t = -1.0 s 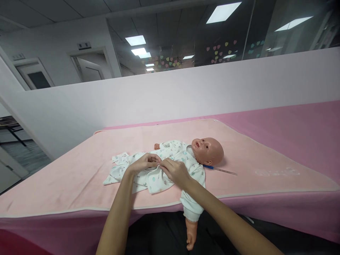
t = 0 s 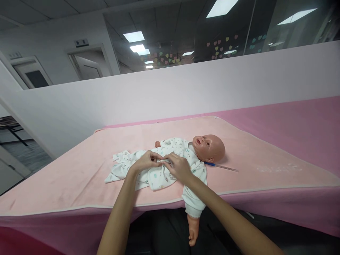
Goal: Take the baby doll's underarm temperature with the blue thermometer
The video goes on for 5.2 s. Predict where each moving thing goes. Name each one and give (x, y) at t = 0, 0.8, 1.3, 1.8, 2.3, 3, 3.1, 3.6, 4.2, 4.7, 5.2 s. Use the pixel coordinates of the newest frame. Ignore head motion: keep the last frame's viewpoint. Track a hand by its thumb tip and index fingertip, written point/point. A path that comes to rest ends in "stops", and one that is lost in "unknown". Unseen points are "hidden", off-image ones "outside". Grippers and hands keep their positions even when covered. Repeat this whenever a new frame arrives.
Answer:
blue-capped thermometer: (221, 166) (221, 166) (221, 166) (221, 166) (221, 166) (224, 169) (228, 169) (225, 164) (222, 121) (199, 152) (199, 153)
left hand: (164, 165)/(165, 163) (164, 165)/(164, 163) (162, 165)/(159, 165) (152, 161)/(144, 165) (167, 158)/(167, 159) (162, 150)/(161, 152) stops
right hand: (164, 161)/(163, 160) (167, 159)/(164, 159) (167, 159)/(165, 160) (168, 159)/(167, 160) (171, 156)/(171, 155) (238, 173)/(236, 174) (243, 170)/(242, 175) (230, 153)/(231, 159) (220, 124)/(236, 132) (203, 135)/(223, 143) (203, 133)/(222, 140)

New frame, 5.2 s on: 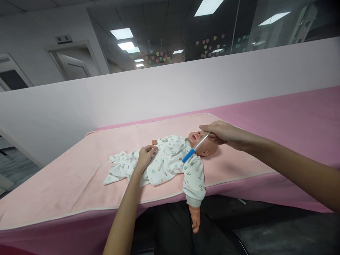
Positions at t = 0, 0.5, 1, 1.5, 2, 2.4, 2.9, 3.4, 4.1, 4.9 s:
blue-capped thermometer: (197, 147) (197, 143) (194, 149) (194, 142) (237, 99) (200, 136) (198, 139) (196, 115) (184, 135) (182, 130)
right hand: (199, 128)/(216, 134) (198, 128)/(217, 136) (198, 124)/(218, 131) (198, 134)/(220, 138) (209, 117)/(228, 129) (205, 111)/(227, 120) (194, 123)/(213, 124) (192, 118)/(209, 121) (188, 119)/(205, 122) (185, 117)/(197, 121)

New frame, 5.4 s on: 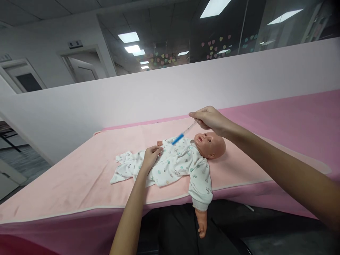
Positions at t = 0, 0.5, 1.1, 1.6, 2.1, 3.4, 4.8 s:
blue-capped thermometer: (185, 132) (187, 131) (192, 135) (190, 136) (223, 170) (225, 164) (225, 164)
left hand: (163, 149)/(163, 151) (163, 149)/(163, 151) (163, 148)/(163, 151) (163, 148)/(163, 151) (163, 149)/(163, 151) (163, 148)/(163, 151) (189, 149)/(191, 149)
right hand: (190, 115)/(203, 122) (190, 116)/(204, 123) (195, 118)/(208, 125) (198, 117)/(212, 125) (231, 154)/(236, 164) (189, 148)/(187, 146) (194, 149)/(190, 147)

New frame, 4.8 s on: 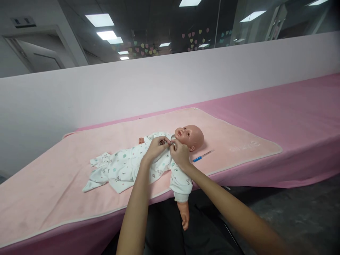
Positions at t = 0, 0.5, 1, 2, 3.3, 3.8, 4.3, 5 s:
left hand: (168, 145)/(171, 145) (170, 142)/(172, 140) (169, 140)/(170, 139) (169, 142)/(171, 141) (160, 154)/(159, 150) (159, 153)/(160, 152) (160, 154)/(158, 148) (159, 156)/(160, 152)
right hand: (174, 145)/(170, 143) (174, 144)/(172, 142) (171, 143)/(171, 142) (173, 142)/(172, 143) (175, 142)/(173, 143) (175, 142)/(173, 143) (174, 145)/(171, 141) (163, 152)/(160, 150)

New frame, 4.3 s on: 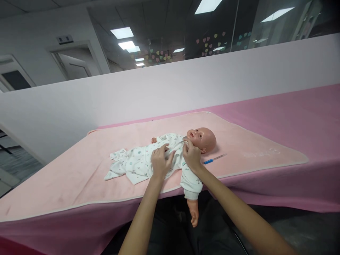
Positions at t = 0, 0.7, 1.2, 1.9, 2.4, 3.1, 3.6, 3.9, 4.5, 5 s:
left hand: (172, 152)/(171, 147) (171, 154)/(172, 150) (172, 153)/(172, 151) (169, 156)/(168, 153) (163, 160)/(163, 157) (159, 160)/(161, 160) (158, 160)/(158, 158) (154, 157)/(154, 155) (153, 154)/(156, 150) (179, 142)/(180, 144)
right hand: (185, 145)/(183, 141) (175, 150)/(172, 148) (175, 150)/(172, 149) (177, 149)/(174, 148) (178, 148)/(175, 148) (178, 149)/(175, 149) (178, 149)/(175, 149) (179, 147)/(176, 147) (226, 151)/(224, 149) (227, 155)/(224, 153)

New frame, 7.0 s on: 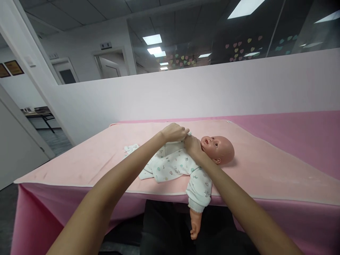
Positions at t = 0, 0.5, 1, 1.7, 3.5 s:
left hand: (183, 134)/(182, 135) (187, 137)/(188, 138) (156, 145)/(159, 149) (182, 135)/(181, 135) (172, 139)/(173, 139)
right hand: (184, 142)/(186, 142) (192, 137)/(193, 139) (202, 147)/(200, 151) (217, 134)/(213, 135) unknown

